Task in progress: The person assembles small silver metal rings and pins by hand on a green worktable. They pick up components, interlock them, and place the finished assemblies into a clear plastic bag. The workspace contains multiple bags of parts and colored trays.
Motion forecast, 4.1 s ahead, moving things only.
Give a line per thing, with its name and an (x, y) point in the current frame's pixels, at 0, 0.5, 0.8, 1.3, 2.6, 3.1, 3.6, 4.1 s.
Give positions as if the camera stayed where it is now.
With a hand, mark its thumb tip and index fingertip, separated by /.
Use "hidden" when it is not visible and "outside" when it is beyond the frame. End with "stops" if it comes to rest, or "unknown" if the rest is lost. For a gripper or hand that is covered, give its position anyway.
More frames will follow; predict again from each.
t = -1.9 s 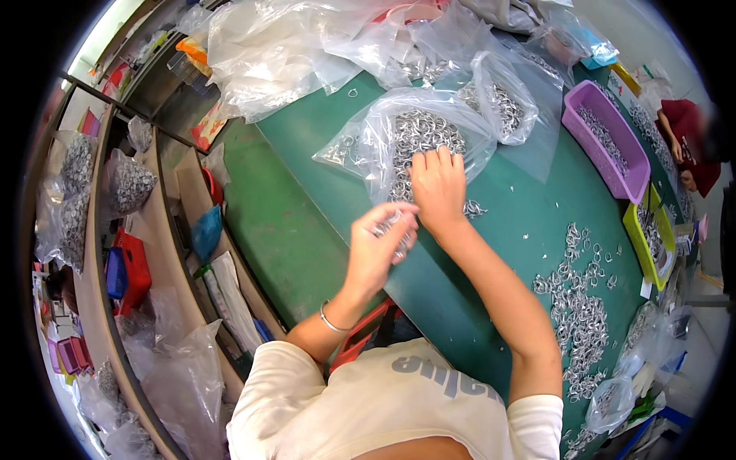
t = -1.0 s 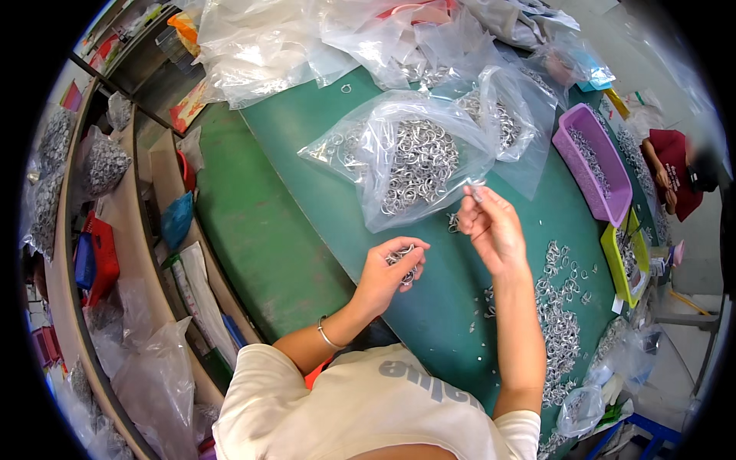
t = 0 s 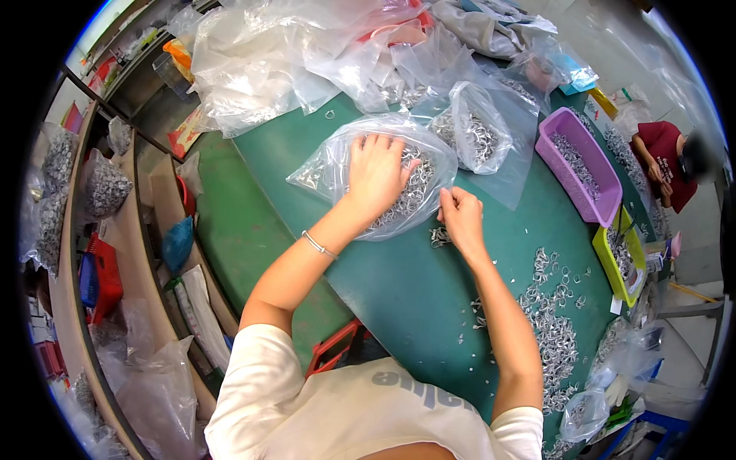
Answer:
large clear plastic bag of silver rings: (389, 176) (391, 175) (392, 185) (373, 159) (387, 186) stops
left hand: (414, 163)/(404, 143) (394, 234)/(418, 209) (346, 169)/(330, 143) (292, 128)/(292, 114) (374, 238)/(365, 230) (439, 343)/(454, 318) (384, 208)/(398, 195) (374, 173)/(372, 170)
right hand: (439, 190)/(442, 209) (448, 197)/(451, 220) (453, 204)/(453, 228) (456, 172)/(459, 191) (464, 225)/(465, 235) (488, 328)/(507, 301) (515, 372)/(526, 362) (521, 369)/(527, 361)

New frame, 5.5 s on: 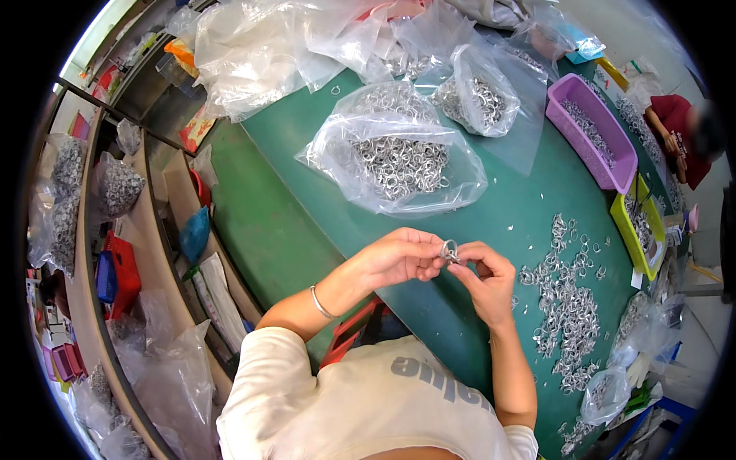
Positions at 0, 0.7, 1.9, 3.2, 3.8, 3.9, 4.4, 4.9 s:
interlocked silver ring assembly: (450, 251) (448, 264) (456, 272) (456, 279) (457, 285) (456, 283) (462, 281) (466, 284)
left hand: (437, 244)/(446, 252) (443, 258)/(453, 252) (447, 273)/(453, 268) (444, 269)/(457, 267) (451, 270)/(459, 270) (450, 271)/(458, 271) (456, 270)/(464, 268) (458, 278)/(469, 274)
right hand: (450, 265)/(454, 257) (457, 273)/(461, 266) (468, 276)/(467, 274) (466, 277)/(465, 286) (466, 288)/(465, 297) (462, 291)/(461, 301) (471, 285)/(471, 290) (467, 291)/(472, 275)

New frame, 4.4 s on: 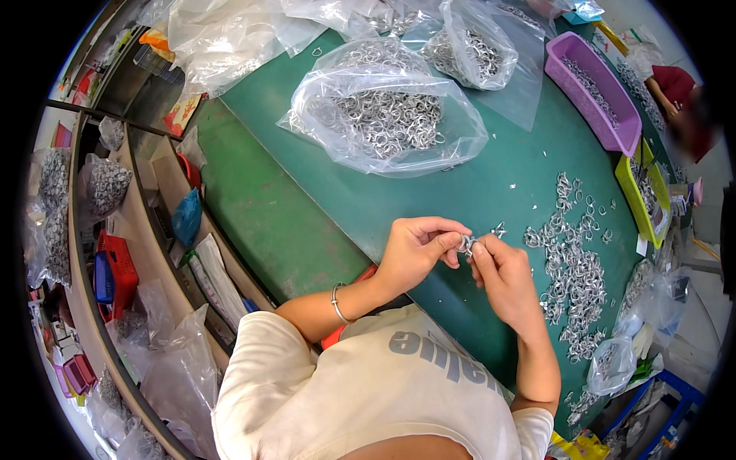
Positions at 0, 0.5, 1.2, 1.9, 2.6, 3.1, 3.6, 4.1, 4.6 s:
interlocked silver ring assembly: (465, 245) (470, 248) (470, 265) (460, 267) (470, 297) (462, 309) (452, 316) (460, 326) (465, 325)
left hand: (457, 233)/(466, 230) (460, 242)/(472, 237) (453, 249)/(473, 248) (452, 254)/(463, 254) (468, 306)/(483, 289) (460, 315)/(464, 301) (446, 316)/(457, 311) (450, 318)/(462, 314) (453, 327)/(467, 316)
right hand: (475, 249)/(475, 255) (471, 255)/(476, 238) (478, 265)/(474, 266) (472, 272)/(470, 280) (481, 295)/(474, 303) (467, 313)/(454, 323) (460, 316)/(450, 330) (474, 319)/(460, 341) (478, 318)/(462, 338)

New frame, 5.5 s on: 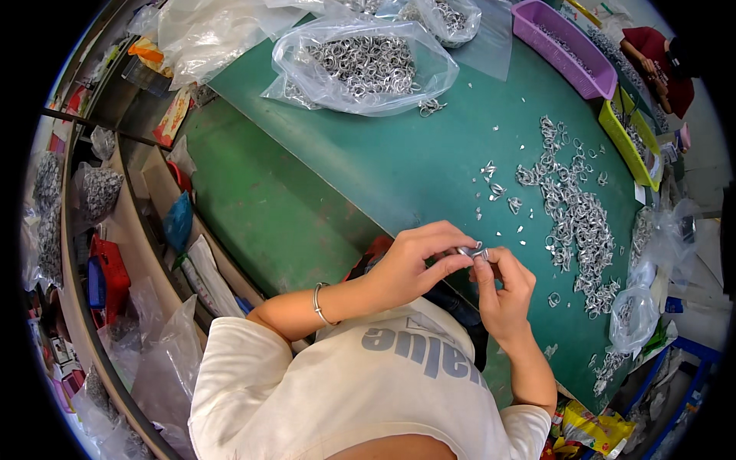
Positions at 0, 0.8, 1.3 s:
interlocked silver ring assembly: (475, 252) (463, 272) (459, 268)
left hand: (462, 257)/(473, 247) (451, 261)/(456, 267) (451, 257)/(453, 263)

